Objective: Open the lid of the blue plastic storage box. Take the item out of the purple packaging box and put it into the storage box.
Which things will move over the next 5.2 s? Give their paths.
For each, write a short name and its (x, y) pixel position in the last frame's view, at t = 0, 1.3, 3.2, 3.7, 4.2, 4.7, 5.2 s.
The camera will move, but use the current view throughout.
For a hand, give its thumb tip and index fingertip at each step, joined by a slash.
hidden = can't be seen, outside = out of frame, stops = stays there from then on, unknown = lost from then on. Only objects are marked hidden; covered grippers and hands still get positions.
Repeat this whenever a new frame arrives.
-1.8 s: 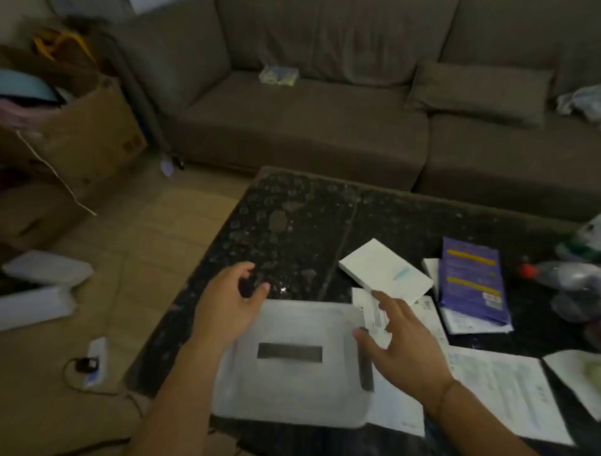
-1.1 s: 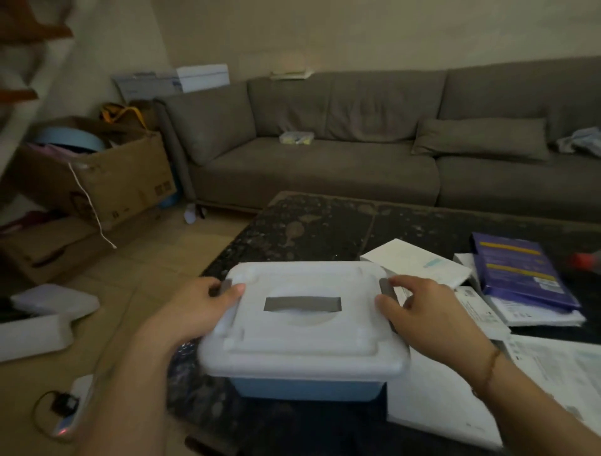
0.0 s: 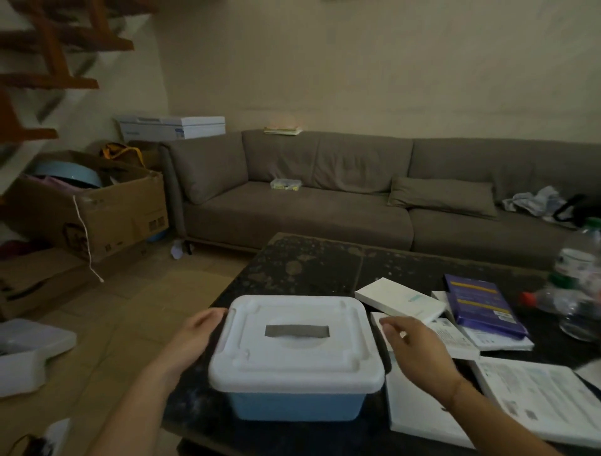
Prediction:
white plastic lid with grey handle: (297, 340) (297, 300) (311, 291) stops
purple packaging box: (483, 305) (483, 305) (436, 336) (463, 368) (456, 377) (471, 385) (502, 410)
left hand: (222, 309)/(235, 313) (260, 291)/(257, 298) (380, 355)/(337, 323) unknown
right hand: (383, 322)/(378, 333) (338, 302)/(339, 311) (520, 394)/(549, 364) (565, 353)/(561, 349) (578, 351)/(565, 356) (565, 354)/(565, 362) (562, 354)/(558, 356)

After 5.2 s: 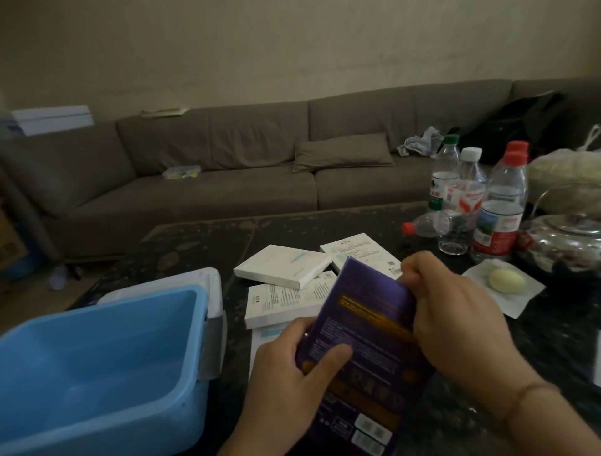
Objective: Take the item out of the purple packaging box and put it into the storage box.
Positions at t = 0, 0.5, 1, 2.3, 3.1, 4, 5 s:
purple packaging box: (368, 357) (385, 358) (364, 382) (599, 455) outside outside hidden
purple and silver face mask sachet: hidden hidden hidden hidden outside outside (37, 334)
left hand: (353, 343)/(338, 325) (353, 359)/(334, 334) (334, 330)/(320, 282) (434, 405)/(496, 366) (429, 432)/(487, 386) outside outside
right hand: (404, 274)/(398, 278) (421, 261)/(408, 289) (404, 275)/(392, 277) outside outside outside (74, 353)/(119, 313)

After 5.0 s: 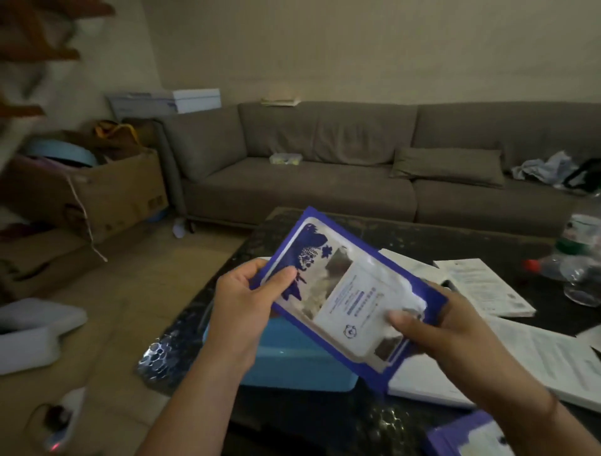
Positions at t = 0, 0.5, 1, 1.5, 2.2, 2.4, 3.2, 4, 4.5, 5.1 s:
purple packaging box: (470, 440) (470, 440) (470, 440) (470, 440) (470, 440) (470, 440) outside outside (538, 410) (527, 427)
purple and silver face mask sachet: (347, 296) (295, 271) (295, 281) (290, 336) (279, 337) (306, 338) stops
left hand: (298, 268)/(296, 267) (288, 255)/(292, 255) (245, 263)/(249, 258) (230, 296)/(238, 277) (248, 353)/(243, 296) (291, 343)/(288, 327) outside outside outside/(578, 437) outside
right hand: (389, 316)/(379, 294) (301, 209)/(305, 195) (305, 254)/(297, 256) (288, 323)/(286, 317) (300, 344)/(298, 344) (343, 280)/(331, 261) outside outside outside outside

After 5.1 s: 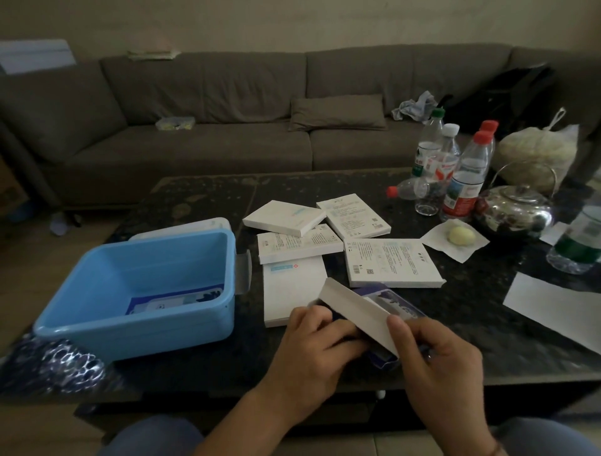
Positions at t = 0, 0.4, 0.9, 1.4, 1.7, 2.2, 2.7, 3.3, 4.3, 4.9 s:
purple packaging box: (377, 318) (387, 328) (372, 336) (372, 336) (372, 336) (372, 336) (372, 336) (372, 336) (382, 336) (381, 311)
purple and silver face mask sachet: hidden (330, 364) (263, 280) (175, 263) (130, 243) (166, 295) (169, 303) stops
left hand: (361, 349)/(371, 335) (317, 364)/(308, 359) (195, 256)/(201, 240) (136, 225)/(147, 212) (81, 223)/(86, 219) (53, 253)/(47, 244) (94, 302)/(90, 262) (119, 314)/(124, 284) (304, 406)/(324, 361) (357, 350)/(368, 337)
right hand: (395, 323)/(386, 332) (386, 346)/(380, 362) (282, 345)/(295, 303) (171, 194)/(171, 196) (143, 226)/(139, 219) (165, 287)/(162, 283) (167, 303)/(159, 295) (156, 275)/(138, 260) (347, 390)/(351, 386) (363, 322)/(366, 331)

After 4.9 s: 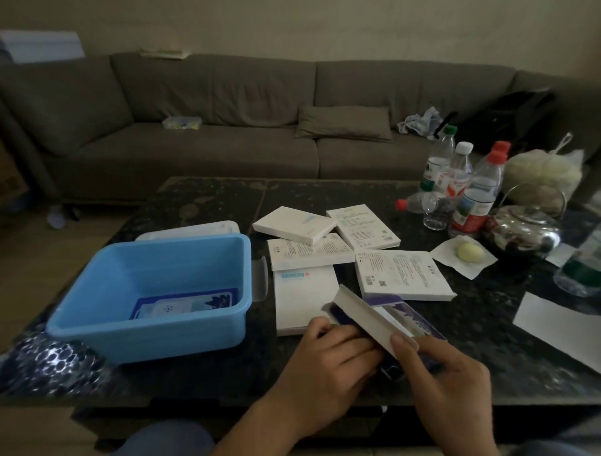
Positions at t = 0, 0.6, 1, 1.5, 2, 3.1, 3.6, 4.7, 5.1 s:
purple packaging box: (390, 324) (391, 344) (364, 344) (364, 344) (364, 344) (364, 344) (364, 344) (392, 324) (392, 328)
purple and silver face mask sachet: hidden (304, 370) (281, 310) (205, 284) (170, 240) (166, 309) (183, 304) stops
left hand: (377, 365)/(389, 352) (273, 324)/(279, 326) (204, 252)/(204, 241) (179, 230)/(170, 204) (103, 237)/(93, 224) (81, 263)/(86, 253) (270, 388)/(275, 393) (380, 370)/(391, 346) (378, 361)/(385, 354)
right hand: (387, 337)/(389, 346) (349, 389)/(355, 386) (340, 353)/(329, 337) (212, 234)/(212, 232) (183, 226)/(175, 224) (182, 327)/(157, 325) (313, 332)/(316, 320) (427, 336)/(413, 350) (425, 339)/(410, 354)

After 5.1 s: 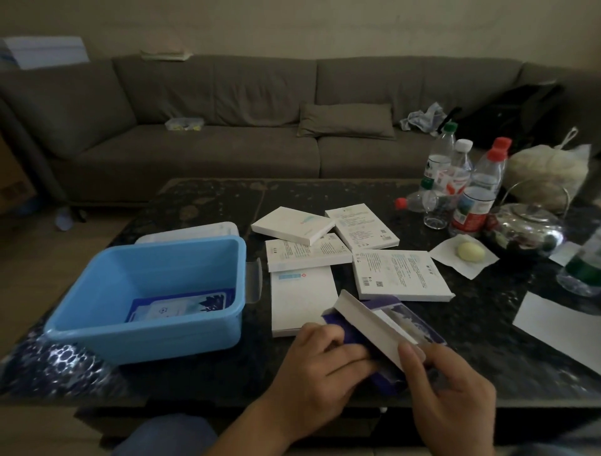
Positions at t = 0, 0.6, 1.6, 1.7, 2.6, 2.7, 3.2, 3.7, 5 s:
purple packaging box: (390, 329) hidden (381, 352) (381, 352) (381, 352) (381, 352) (381, 352) (381, 352) (390, 322)
purple and silver face mask sachet: (355, 338) (307, 368) (202, 245) (186, 248) (176, 305) (176, 307) (153, 312) (178, 307) (178, 307)
left hand: (368, 364)/(376, 357) (290, 308)/(296, 307) (156, 218)/(166, 208) (140, 221)/(153, 215) (95, 255)/(95, 246) (95, 256)/(95, 247) (95, 257)/(97, 250) (304, 445)/(297, 447) (392, 346)/(402, 344)

